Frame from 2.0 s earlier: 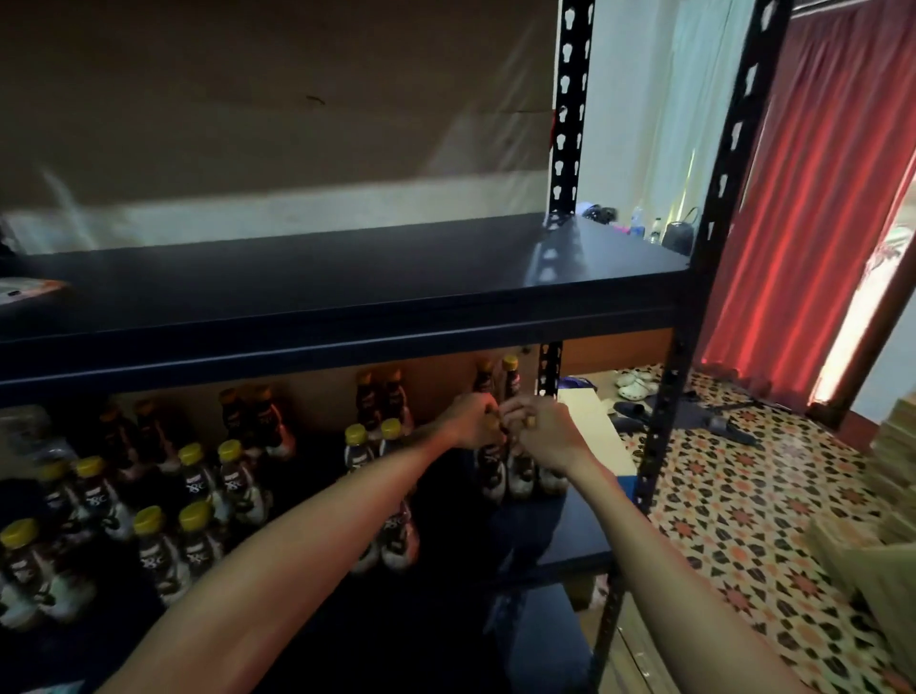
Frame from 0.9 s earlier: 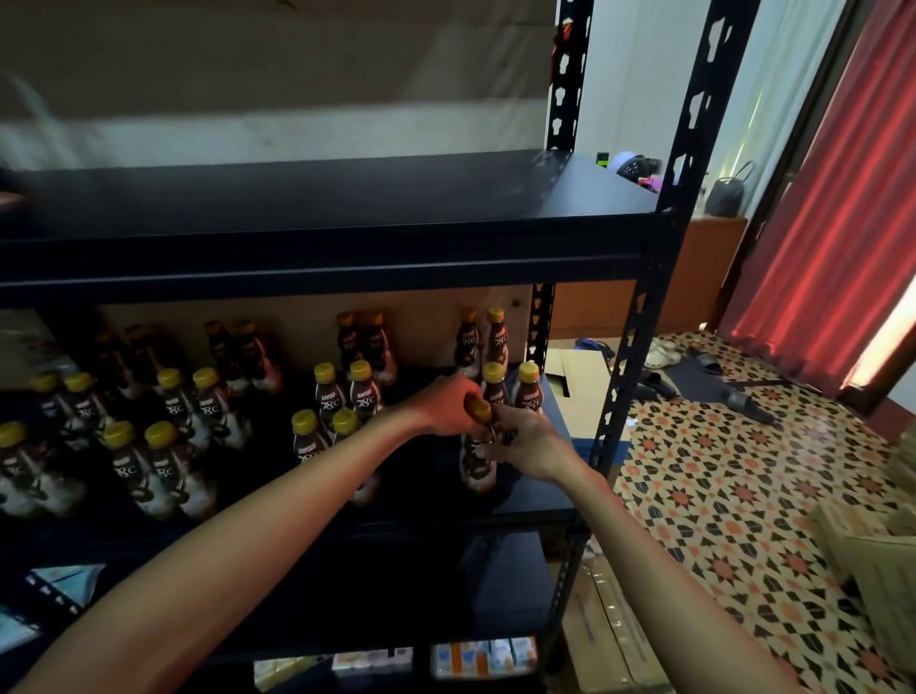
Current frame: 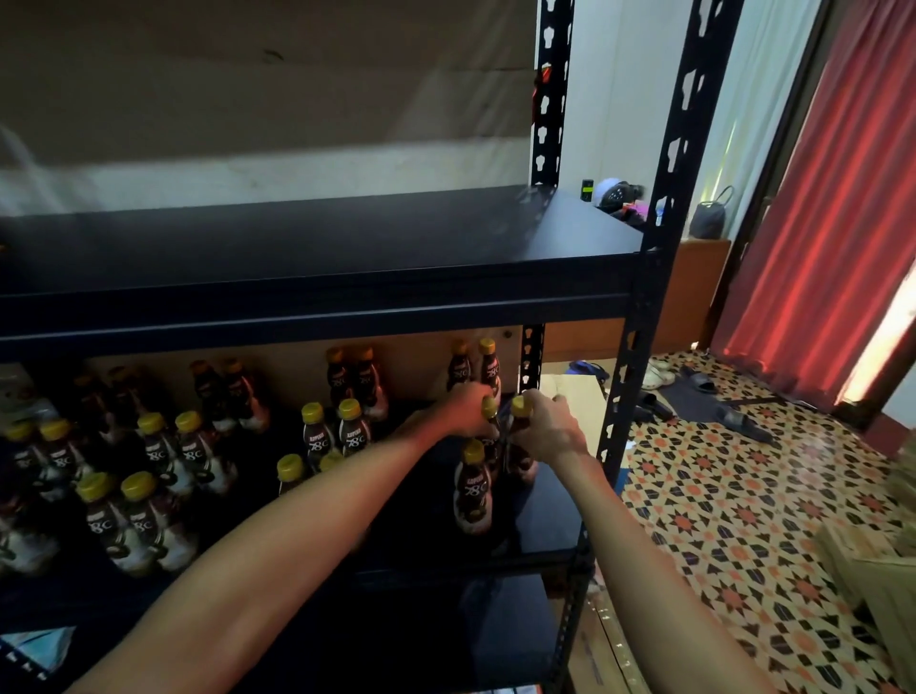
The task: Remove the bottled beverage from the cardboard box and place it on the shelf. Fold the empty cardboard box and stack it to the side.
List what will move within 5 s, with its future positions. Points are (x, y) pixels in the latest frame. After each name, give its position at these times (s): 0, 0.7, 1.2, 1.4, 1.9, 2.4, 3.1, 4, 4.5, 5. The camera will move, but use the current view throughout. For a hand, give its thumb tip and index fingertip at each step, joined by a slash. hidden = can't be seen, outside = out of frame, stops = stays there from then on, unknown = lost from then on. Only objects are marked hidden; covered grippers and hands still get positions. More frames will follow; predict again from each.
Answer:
yellow-capped drink bottle: (488, 434) (462, 427) (461, 425) (461, 428) (457, 433) (457, 433) (457, 433) hidden hidden hidden
yellow-capped drink bottle: (521, 438) (496, 426) (496, 426) (495, 428) (497, 425) (498, 423) (498, 423) hidden hidden hidden
left hand: (494, 434)/(490, 415) (469, 422)/(467, 404) (472, 425)/(468, 401) (480, 403)/(470, 400) (424, 387)/(429, 387) (326, 428)/(333, 413) (146, 639)/(182, 599) outside outside outside
right hand: (517, 431)/(520, 408) (495, 422)/(493, 404) (488, 424)/(495, 405) (490, 406)/(493, 397) (430, 389)/(433, 395) (341, 436)/(343, 406) (159, 651)/(172, 611) outside outside outside

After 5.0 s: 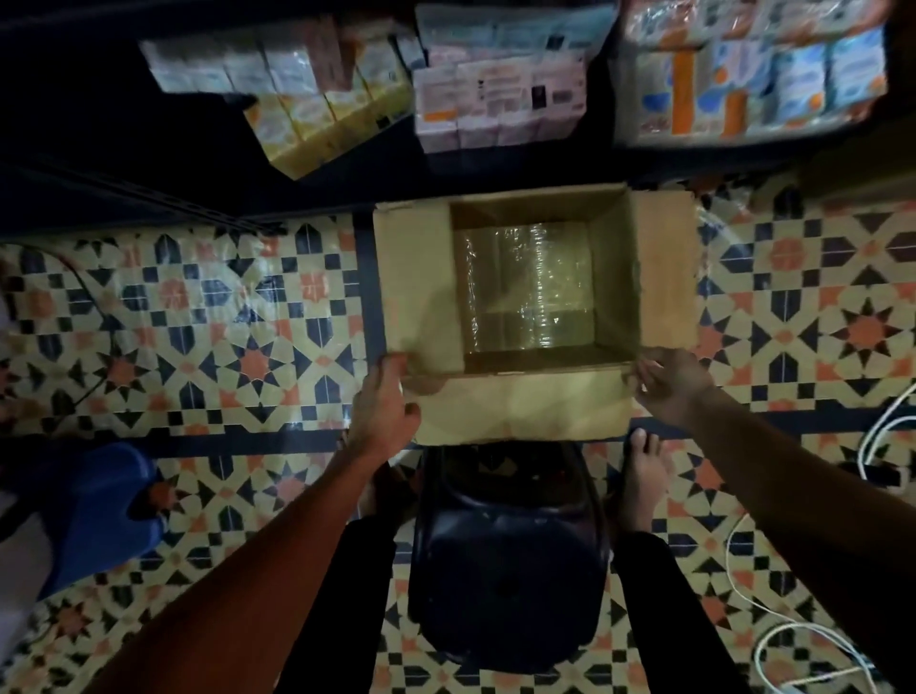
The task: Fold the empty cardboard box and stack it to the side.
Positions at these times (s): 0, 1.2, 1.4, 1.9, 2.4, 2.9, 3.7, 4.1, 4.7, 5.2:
empty cardboard box with blue print: (530, 312) (505, 295) (507, 295) (508, 322) (513, 315) (508, 355) (452, 505) hidden hidden hidden
left hand: (409, 411)/(402, 363) (398, 392)/(407, 348) (408, 346)/(389, 319) (410, 376)/(392, 371) (405, 286)/(414, 272) (415, 321)/(393, 345) (197, 412)/(243, 442) unknown
right hand: (643, 367)/(637, 355) (624, 396)/(619, 391) (630, 349)/(635, 358) (624, 374)/(636, 391) (625, 383)/(641, 383) (603, 367)/(619, 349) (783, 521)/(802, 523) unknown

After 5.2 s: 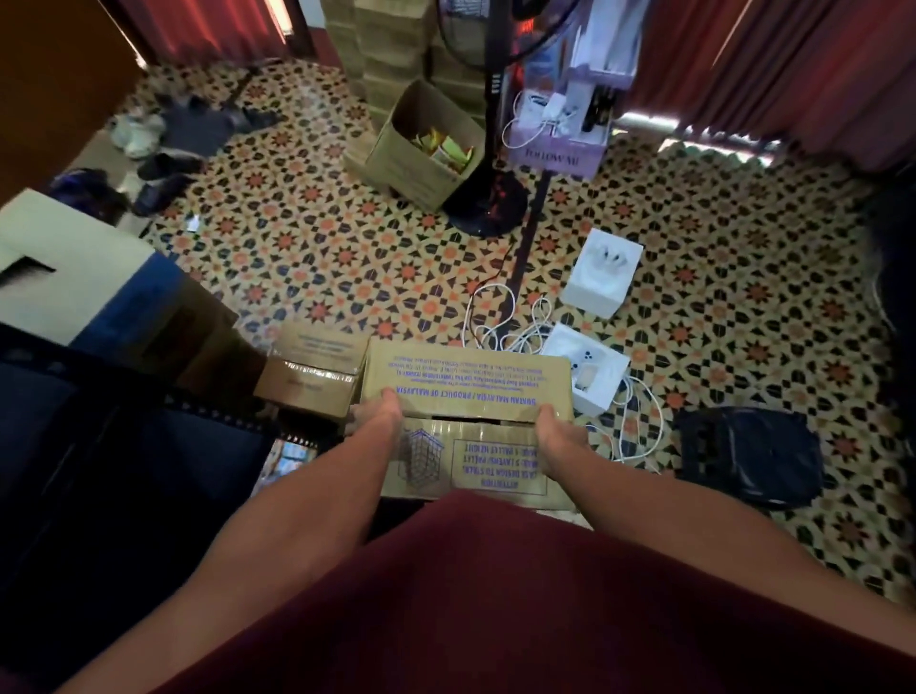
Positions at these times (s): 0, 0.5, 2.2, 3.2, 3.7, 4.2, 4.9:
empty cardboard box with blue print: (467, 421) (419, 275) (248, 177) (296, 214) (330, 271) (353, 308) (337, 300)
left hand: (388, 396)/(373, 418) (345, 239)/(335, 262) (255, 207)/(268, 221) (331, 219)/(345, 223) unknown
right hand: (542, 404)/(564, 432) (469, 243)/(495, 276) (216, 118)/(233, 129) (242, 194)/(237, 192) unknown

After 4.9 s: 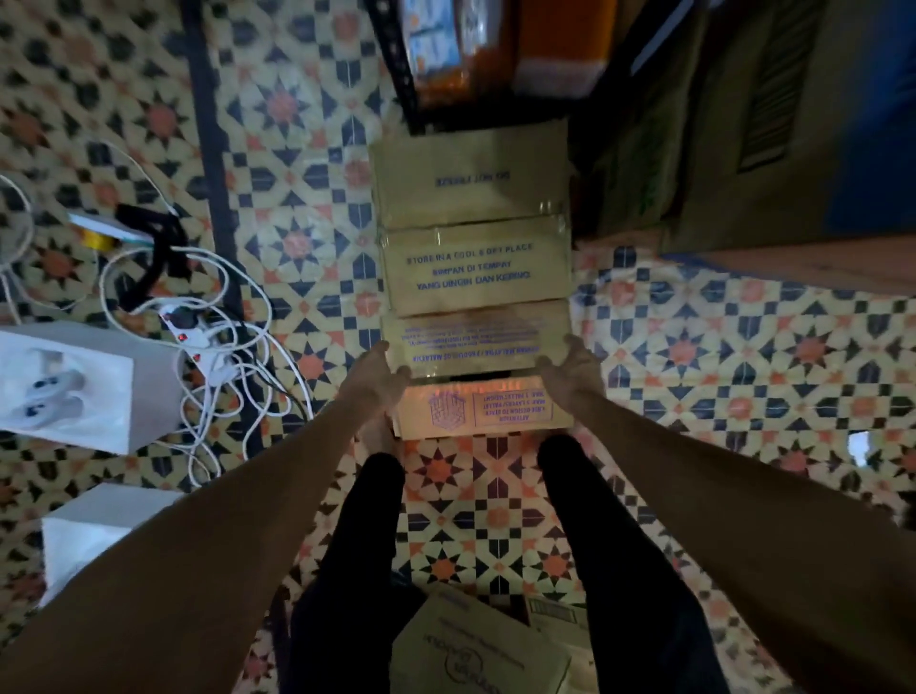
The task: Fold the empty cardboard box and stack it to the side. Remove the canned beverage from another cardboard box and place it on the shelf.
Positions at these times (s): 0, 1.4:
empty cardboard box with blue print: (479, 371) (480, 399)
cardboard box of gold cans: (474, 217) (462, 241)
left hand: (406, 365)/(387, 346) (420, 255)/(415, 254)
right hand: (534, 351)/(567, 338) (501, 299)/(518, 293)

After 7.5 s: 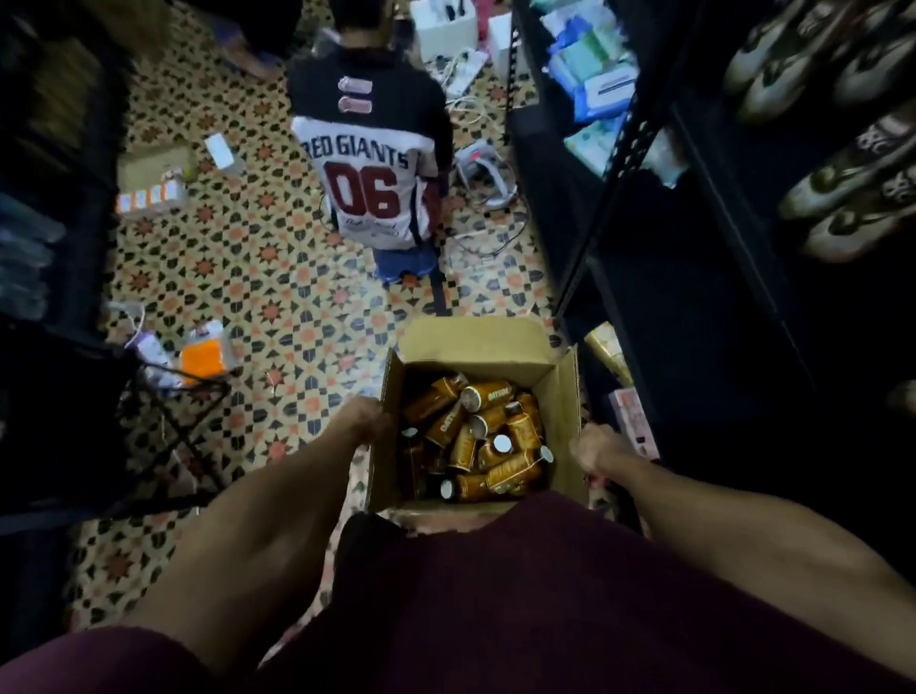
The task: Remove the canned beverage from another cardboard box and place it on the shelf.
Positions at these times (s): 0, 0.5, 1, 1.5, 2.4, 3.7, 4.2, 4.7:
cardboard box of gold cans: (477, 426) (476, 427) (476, 428) (516, 439) (550, 436) (542, 442) (546, 440) (553, 441)
gold Oatside can: (431, 401) (460, 388) (491, 376) (537, 392) (561, 397) (563, 406) stops
gold Oatside can: (487, 395) (500, 410) (515, 426) (558, 441) (580, 435) stops

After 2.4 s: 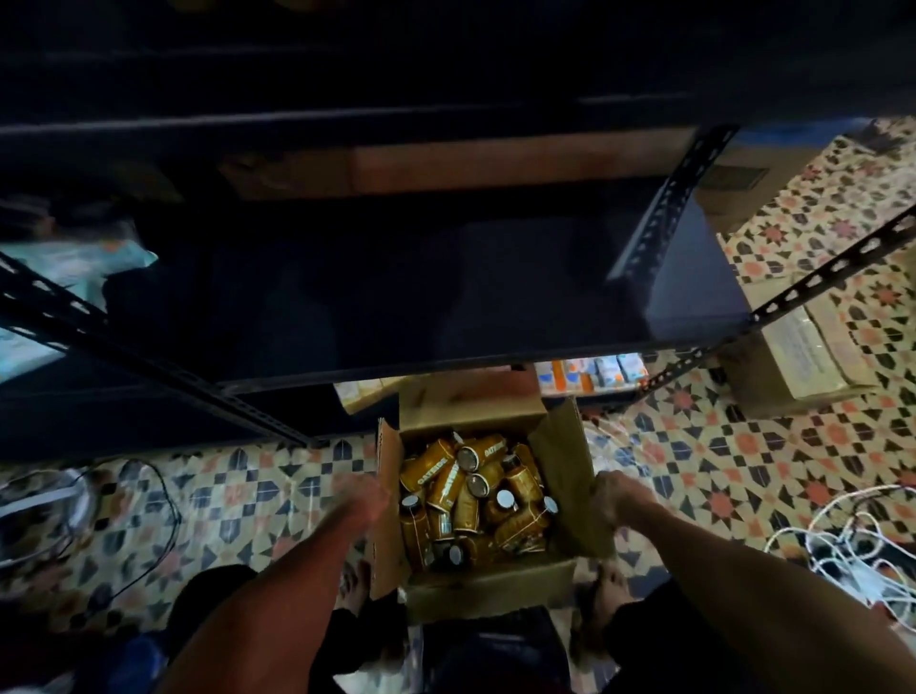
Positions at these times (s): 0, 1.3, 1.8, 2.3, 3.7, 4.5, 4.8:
gold Oatside can: (426, 465) (437, 462) (438, 455) (438, 455) (438, 455) (448, 443) (452, 443)
left hand: (382, 494)/(374, 494) (403, 483)/(406, 484) (383, 469)/(351, 428) (423, 463)/(397, 437) (415, 452)/(411, 418) (455, 453)/(444, 432) (458, 459)/(446, 432)
right hand: (593, 500)/(595, 497) (575, 486)/(575, 479) (599, 469)/(615, 434) (558, 458)/(577, 431) (540, 449)/(540, 409) (489, 437)/(504, 429) (472, 445)/(491, 434)

